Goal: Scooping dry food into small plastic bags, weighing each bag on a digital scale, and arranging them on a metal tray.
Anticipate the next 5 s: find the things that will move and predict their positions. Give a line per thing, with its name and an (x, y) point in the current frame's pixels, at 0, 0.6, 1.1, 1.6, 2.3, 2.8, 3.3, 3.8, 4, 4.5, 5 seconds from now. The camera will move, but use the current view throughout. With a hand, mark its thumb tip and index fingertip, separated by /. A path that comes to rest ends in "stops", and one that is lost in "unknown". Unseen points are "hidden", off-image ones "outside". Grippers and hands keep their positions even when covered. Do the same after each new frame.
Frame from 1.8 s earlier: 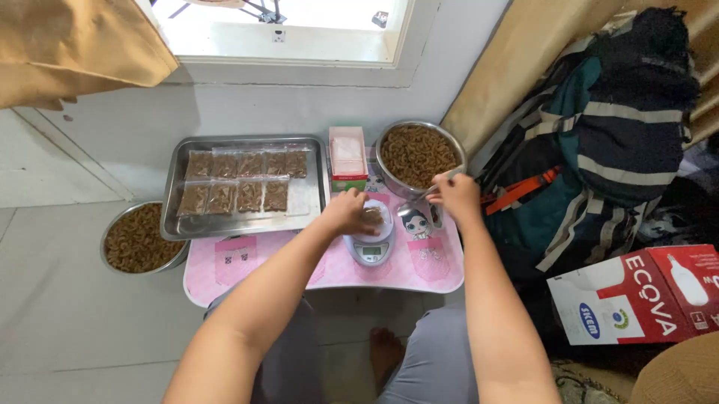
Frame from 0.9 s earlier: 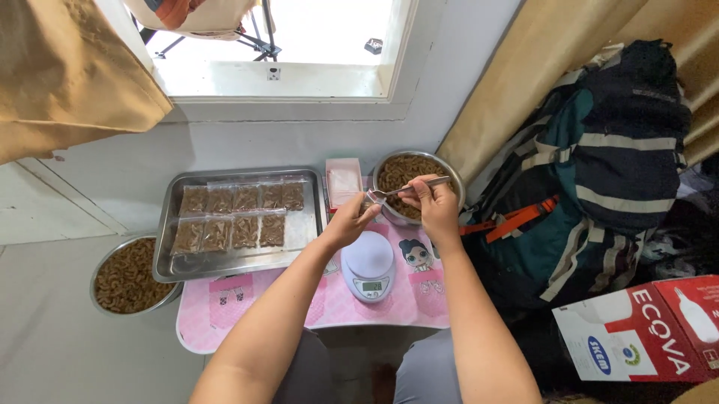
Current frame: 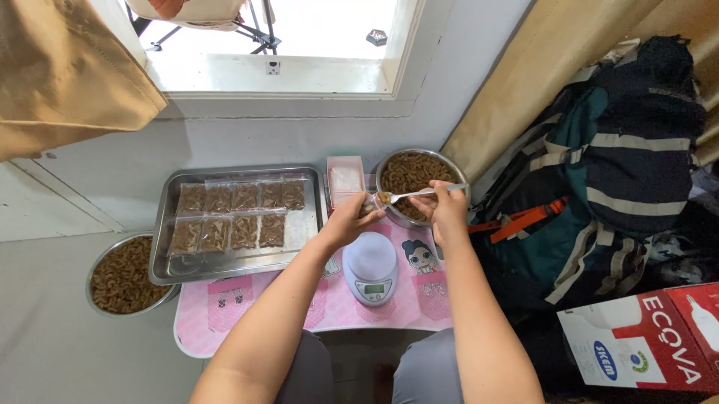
small clear zip bag of dry food: (374, 204) (379, 235) (376, 250) (368, 248) (372, 248) (381, 239) (370, 214) stops
metal spoon: (422, 192) (475, 192) (481, 198) (483, 201) (471, 199) (445, 194) (414, 195) (408, 197) (409, 199) (422, 196) (427, 196)
left hand: (384, 213)/(373, 207) (393, 247)/(373, 232) (380, 265)/(370, 232) (329, 215)/(320, 193) (378, 261)/(372, 229) (392, 251)/(383, 233) (382, 225)/(374, 212) (380, 225)/(373, 203) (379, 223)/(371, 203) (380, 223)/(371, 203) (389, 221)/(378, 203)
right hand: (438, 182)/(432, 183) (492, 186)/(483, 185) (496, 191)/(488, 189) (500, 193)/(491, 192) (485, 190)/(476, 190) (459, 181)/(448, 185) (423, 181)/(413, 189) (416, 187)/(410, 192) (422, 189)/(415, 193) (442, 185)/(434, 189) (445, 186)/(437, 190)

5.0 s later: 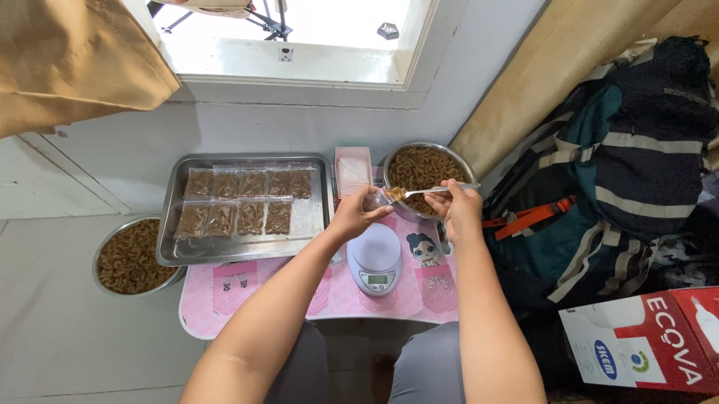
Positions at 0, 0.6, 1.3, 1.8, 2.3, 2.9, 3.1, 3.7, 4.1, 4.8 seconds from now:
small clear zip bag of dry food: (375, 201) (380, 200) (384, 244) (373, 245) (373, 245) (385, 245) (388, 234) (366, 194) stops
metal spoon: (434, 190) (468, 186) (494, 194) (496, 197) (491, 198) (482, 197) (471, 195) (421, 177) (414, 175) (408, 190)
left hand: (395, 212)/(385, 194) (396, 213)/(385, 195) (387, 260)/(389, 231) (346, 212)/(344, 194) (352, 219)/(351, 201) (390, 262)/(385, 233) (398, 245)/(387, 228) (379, 207)/(370, 188) stops
right hand: (452, 180)/(444, 184) (483, 179)/(475, 180) (511, 189)/(501, 188) (513, 191)/(503, 190) (508, 191)/(497, 190) (497, 188)/(487, 190) (488, 185)/(477, 187) (435, 167)/(424, 172) (427, 164)/(417, 170) (420, 179)/(412, 184)

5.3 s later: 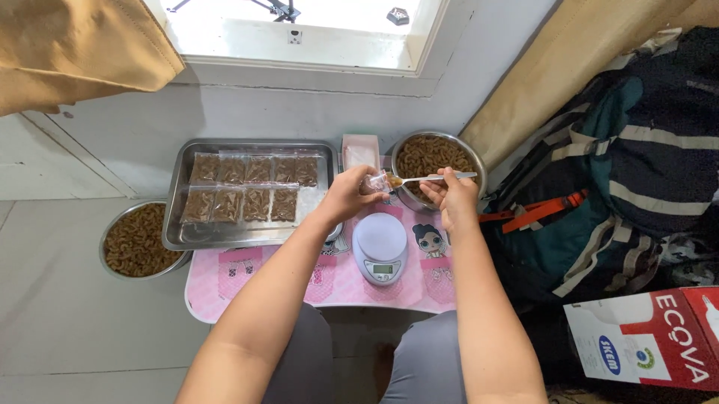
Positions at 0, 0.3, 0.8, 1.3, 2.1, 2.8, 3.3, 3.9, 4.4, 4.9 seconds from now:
small clear zip bag of dry food: (376, 183) (375, 184) (392, 230) (379, 234) (379, 234) (379, 234) (379, 234) (388, 236) (392, 199) (378, 178)
metal spoon: (433, 177) (464, 173) (496, 180) (506, 183) (505, 184) (478, 184) (461, 188) (459, 206) stops
left hand: (387, 198)/(377, 174) (386, 198)/(376, 175) (396, 244)/(389, 220) (372, 194)/(368, 176) (348, 177)/(336, 164) (384, 206)/(381, 196) (381, 209)/(379, 199) (393, 249)/(395, 214) (397, 202)/(399, 204) (371, 164)/(380, 162)
right hand: (450, 168)/(441, 172) (485, 169)/(475, 169) (513, 176)/(505, 175) (526, 180)/(517, 179) (527, 181)/(516, 180) (493, 176)/(485, 176) (453, 181)/(451, 182) (476, 194)/(489, 189) (489, 192)/(491, 186) (362, 194)/(372, 192)

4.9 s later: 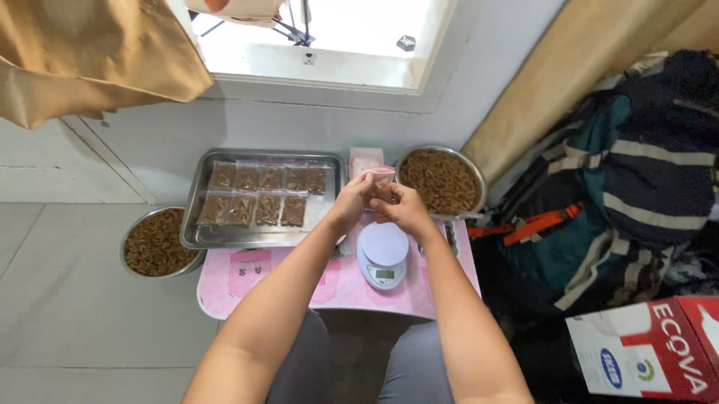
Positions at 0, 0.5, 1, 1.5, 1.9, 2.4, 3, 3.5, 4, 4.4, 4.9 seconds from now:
small clear zip bag of dry food: (381, 186) (356, 172) (355, 168) (358, 180) (362, 180) (361, 183) stops
left hand: (375, 174)/(383, 173) (360, 161)/(357, 159) (355, 170)/(350, 161) (356, 167)/(357, 170) (365, 170)/(362, 169) (365, 177)/(363, 175) (363, 172)/(361, 169) (367, 174)/(364, 173) (368, 175)/(364, 174) (374, 166)/(372, 171) (370, 165)/(366, 168)
right hand: (365, 201)/(375, 199) (339, 184)/(344, 169) (341, 179)/(347, 169) (360, 166)/(361, 168) (365, 166)/(366, 168) (355, 177)/(362, 169) (368, 169)/(370, 171) (364, 172)/(367, 170) stops

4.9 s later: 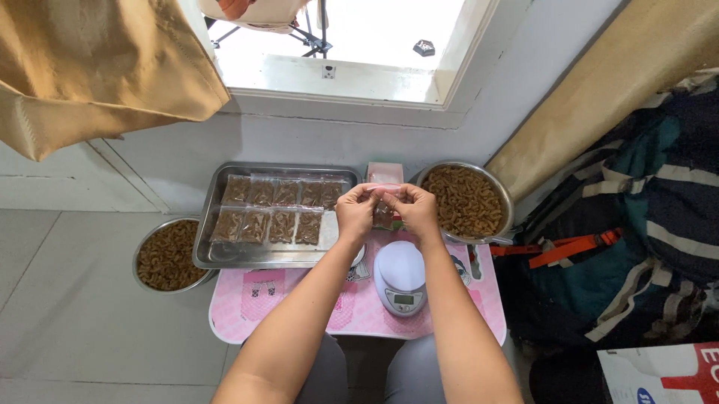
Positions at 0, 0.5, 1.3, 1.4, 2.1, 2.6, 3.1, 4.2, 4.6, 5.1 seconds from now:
small clear zip bag of dry food: (385, 208) (385, 208) (387, 208) (388, 208) (388, 208) (388, 207) (387, 205) (392, 196) (406, 212) (413, 226)
left hand: (390, 187)/(385, 189) (392, 184)/(388, 186) (388, 184)/(389, 189) (388, 184)/(389, 191) (387, 182)/(388, 189) (380, 183)/(388, 186) (378, 182)/(390, 184) (401, 201)/(397, 200) (404, 215)/(402, 211) (416, 241)/(409, 226)
right hand: (380, 194)/(385, 192) (383, 189)/(386, 191) (386, 190)/(387, 191) (386, 190)/(388, 192) (389, 183)/(391, 187) (391, 182)/(393, 186) (398, 181)/(395, 184) (399, 188)/(402, 183) (412, 211)/(414, 207) (417, 234)/(417, 230)

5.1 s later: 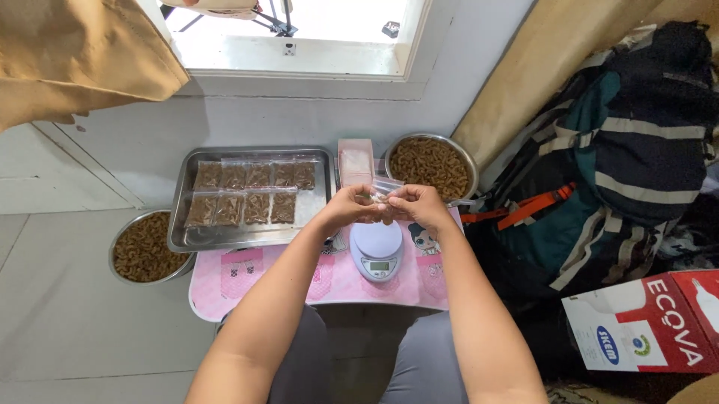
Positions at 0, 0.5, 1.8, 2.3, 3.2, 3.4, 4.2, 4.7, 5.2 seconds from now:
small clear zip bag of dry food: (383, 195) (379, 187) (373, 183) (377, 185) (376, 186) (374, 188) (382, 221) (380, 234) (380, 234)
left hand: (386, 209)/(380, 197) (381, 202)/(375, 183) (381, 177)/(378, 179) (379, 174)/(379, 180) (379, 175)/(375, 174) (377, 182)/(368, 172) (380, 231)/(374, 202) (370, 218)/(362, 202) (340, 198)/(335, 187)
right hand: (386, 202)/(387, 199) (376, 209)/(379, 204) (367, 184)/(369, 177) (378, 174)/(380, 178) (373, 187)/(378, 180) (370, 195)/(375, 187) (385, 236)/(386, 223) (403, 234)/(405, 220) (434, 226)/(438, 217)

